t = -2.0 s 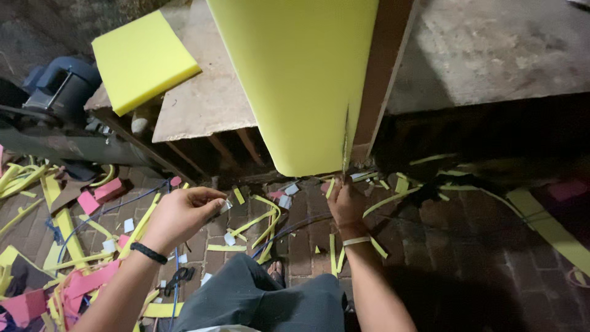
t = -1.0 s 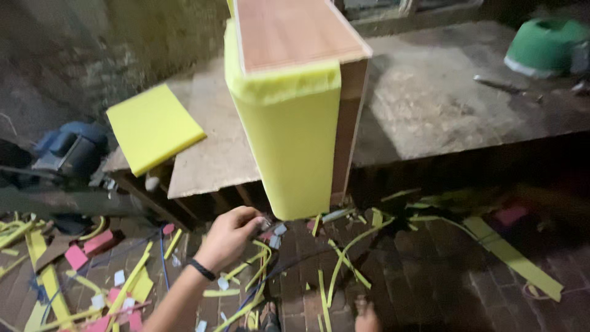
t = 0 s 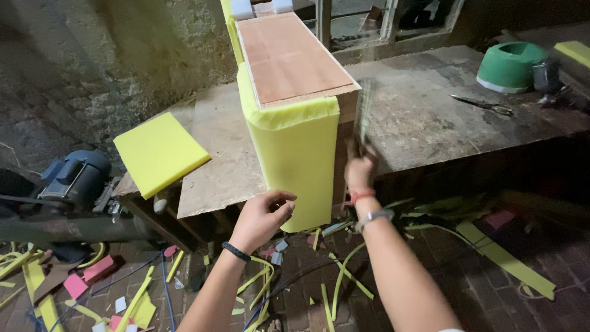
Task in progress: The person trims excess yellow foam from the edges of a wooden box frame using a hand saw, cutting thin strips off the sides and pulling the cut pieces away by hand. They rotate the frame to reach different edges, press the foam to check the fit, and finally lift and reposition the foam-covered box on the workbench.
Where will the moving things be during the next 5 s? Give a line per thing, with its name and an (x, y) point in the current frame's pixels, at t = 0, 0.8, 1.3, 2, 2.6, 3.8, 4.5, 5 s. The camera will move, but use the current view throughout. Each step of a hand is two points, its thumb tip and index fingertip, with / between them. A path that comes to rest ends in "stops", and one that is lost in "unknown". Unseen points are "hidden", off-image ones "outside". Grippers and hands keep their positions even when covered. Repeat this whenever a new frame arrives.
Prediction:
long flat hand saw blade: (362, 115) (330, 126) (314, 154) (298, 173) (289, 170) (296, 181) (300, 196) (306, 222)
small tape measure with strap: (279, 208) (286, 158) (291, 122) (287, 163) (267, 203) (275, 171) (275, 160) (262, 219)
thick yellow foam strip: hidden (324, 114) (318, 120) (313, 146) (292, 165) (285, 133) (282, 136) (267, 196)
left hand: (292, 206)/(292, 198) (322, 119)/(319, 107) (315, 126)/(313, 122) (305, 157)/(301, 149) (281, 188)/(273, 184) (302, 158)/(274, 152) (291, 148)/(278, 151) (275, 202)/(265, 200)
right hand: (348, 140)/(349, 140) (340, 172)/(337, 171) (334, 190)/(330, 183) (328, 198)/(327, 196) (317, 201)/(316, 201) (319, 207)/(316, 212) (305, 207)/(309, 207) (309, 230)/(312, 225)

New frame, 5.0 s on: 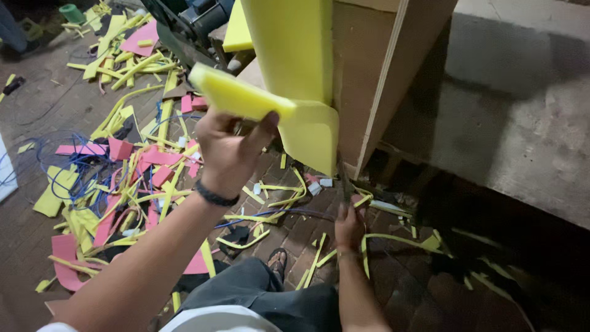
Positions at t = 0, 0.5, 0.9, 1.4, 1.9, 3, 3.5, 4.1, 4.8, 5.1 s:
long flat hand saw blade: (344, 183) (365, 237) (342, 151) (348, 157) (337, 177) (396, 177) (328, 96) (423, 236) (318, 119) (348, 124)
small tape measure with strap: (242, 127) (233, 144) (228, 132) (226, 144) hidden hidden (192, 218) (242, 187) (337, 195) (359, 208)
thick yellow foam strip: (254, 99) (253, 122) (250, 108) (248, 120) (242, 136) (282, 255) (201, 309) (201, 309) hidden hidden
short yellow foam scrap: hidden hidden hidden hidden hidden hidden hidden (375, 309) (314, 289) (314, 289)
left hand: (272, 118)/(264, 108) (266, 132)/(258, 126) (263, 120)/(259, 114) (260, 132)/(249, 120) (252, 144)/(236, 126) (255, 242)/(256, 226) (209, 220)/(202, 206) (249, 193)/(253, 184) (336, 174)/(351, 179) (356, 209)/(363, 203)
right hand: (339, 192)/(348, 191) (367, 253)/(374, 259) (353, 187)/(359, 186) (344, 177)/(346, 179) (329, 172)/(335, 174) (380, 209)/(378, 207) (328, 132)/(336, 129) (397, 262)/(403, 282) (326, 202)/(340, 190) (347, 226)/(363, 201)

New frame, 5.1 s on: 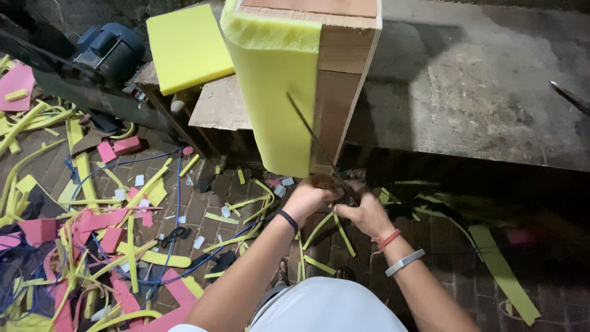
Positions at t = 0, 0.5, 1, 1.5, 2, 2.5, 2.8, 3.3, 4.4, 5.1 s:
wooden box frame with yellow foam padding: (300, 65) (300, 65) (300, 65) (300, 65) (300, 65) (300, 65) (300, 65) (300, 65) (335, 29) (301, 34)
long flat hand saw blade: (312, 134) (301, 147) (373, 160) (345, 124) (342, 124) (338, 120) (332, 124) (323, 130) outside outside
small tape measure with strap: (339, 192) (349, 194) (397, 197) (414, 162) (405, 161) (406, 157) (408, 185) (336, 212) (292, 156) (269, 177)
left hand: (338, 193)/(339, 187) (337, 200)/(341, 188) (323, 152)/(309, 151) (315, 144)/(307, 153) (310, 142)/(308, 148) (311, 142)/(306, 148) (324, 150)/(317, 149) (328, 186)/(343, 189) (301, 141)/(299, 121) (272, 158)/(273, 145)
right hand: (337, 207)/(340, 186) (335, 205)/(339, 185) (384, 191)/(388, 185) (411, 149)/(405, 138) (392, 146)/(396, 142) (396, 143)/(396, 137) (390, 168)/(393, 161) (335, 178)/(335, 178) (405, 77)/(388, 98) (363, 65)/(347, 86)

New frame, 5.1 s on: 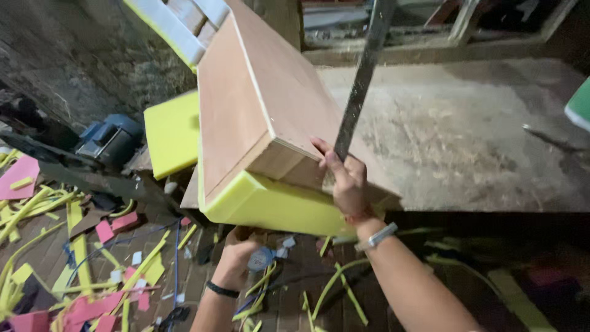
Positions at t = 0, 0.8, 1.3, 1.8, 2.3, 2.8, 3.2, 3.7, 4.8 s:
wooden box frame with yellow foam padding: (272, 134) (268, 146) (284, 150) stops
long flat hand saw blade: (363, 78) (361, 162) (410, 202) (402, 180) (397, 182) (364, 212) (393, 209) (400, 186) (345, 238)
small tape measure with strap: (260, 258) (348, 310) (332, 186) (337, 197) (335, 195) (336, 196) (338, 194) (338, 193) (345, 187)
left hand: (261, 238)/(262, 223) (350, 280)/(365, 283) (341, 183)/(339, 179) (342, 199)/(344, 191) (342, 198)/(343, 188) (342, 197)/(342, 189) (344, 196)/(344, 189) (344, 197)/(344, 188) (353, 188)/(348, 181)
right hand: (331, 154)/(320, 171) (351, 203)/(345, 214) (402, 240)/(396, 235) (393, 216)/(384, 214) (386, 220)/(379, 218) (367, 239)/(368, 232) (399, 242)/(394, 238) (384, 220)/(377, 218) (343, 265)/(342, 261)

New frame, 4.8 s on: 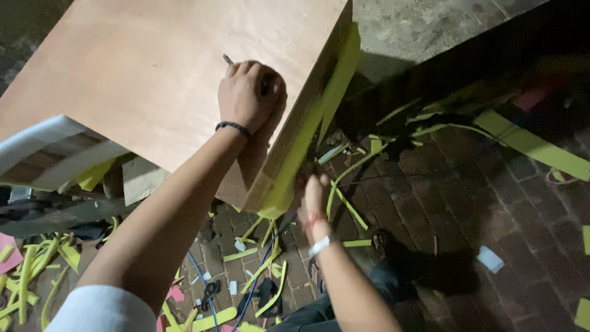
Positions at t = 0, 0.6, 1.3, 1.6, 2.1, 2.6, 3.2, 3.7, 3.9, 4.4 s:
wooden box frame with yellow foam padding: (189, 69) (189, 69) (189, 69) (189, 69) (189, 69) (189, 69) (189, 69) (189, 69) (168, 51) (147, 35)
long flat hand saw blade: (313, 148) (281, 218) (364, 176) (406, 154) (462, 99) outside stops
small tape measure with strap: (267, 85) (273, 77) (281, 78) (282, 83) (282, 73) (406, 39) outside stops
long thin yellow foam strip: (339, 83) (339, 83) (372, 174) (378, 233) hidden hidden hidden hidden hidden hidden
left hand: (274, 80)/(266, 74) (278, 77)/(275, 72) (283, 79)/(281, 74) (286, 84)/(283, 77) (297, 61)/(294, 57) outside/(422, 3) (357, 102)/(357, 99) (235, 226)/(252, 202) (229, 208)/(244, 180) (186, 184)/(204, 171)
right hand: (309, 173)/(308, 170) (273, 234)/(270, 248) (334, 219)/(328, 225) (393, 219)/(390, 223) (457, 148)/(455, 143) outside (401, 39)/(397, 42) (236, 112)/(207, 94) (261, 155)/(204, 121) (198, 96)/(159, 43)

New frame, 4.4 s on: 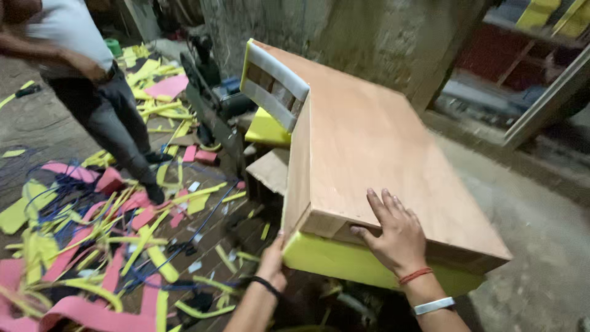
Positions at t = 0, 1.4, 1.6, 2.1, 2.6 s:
wooden box frame with yellow foam padding: (373, 171) (433, 189) stops
left hand: (283, 231)/(297, 236) (203, 188)/(245, 151) (302, 214)/(304, 174) outside/(397, 296) outside
right hand: (354, 231)/(374, 191) (426, 298)/(424, 281) (415, 313)/(417, 296) outside outside

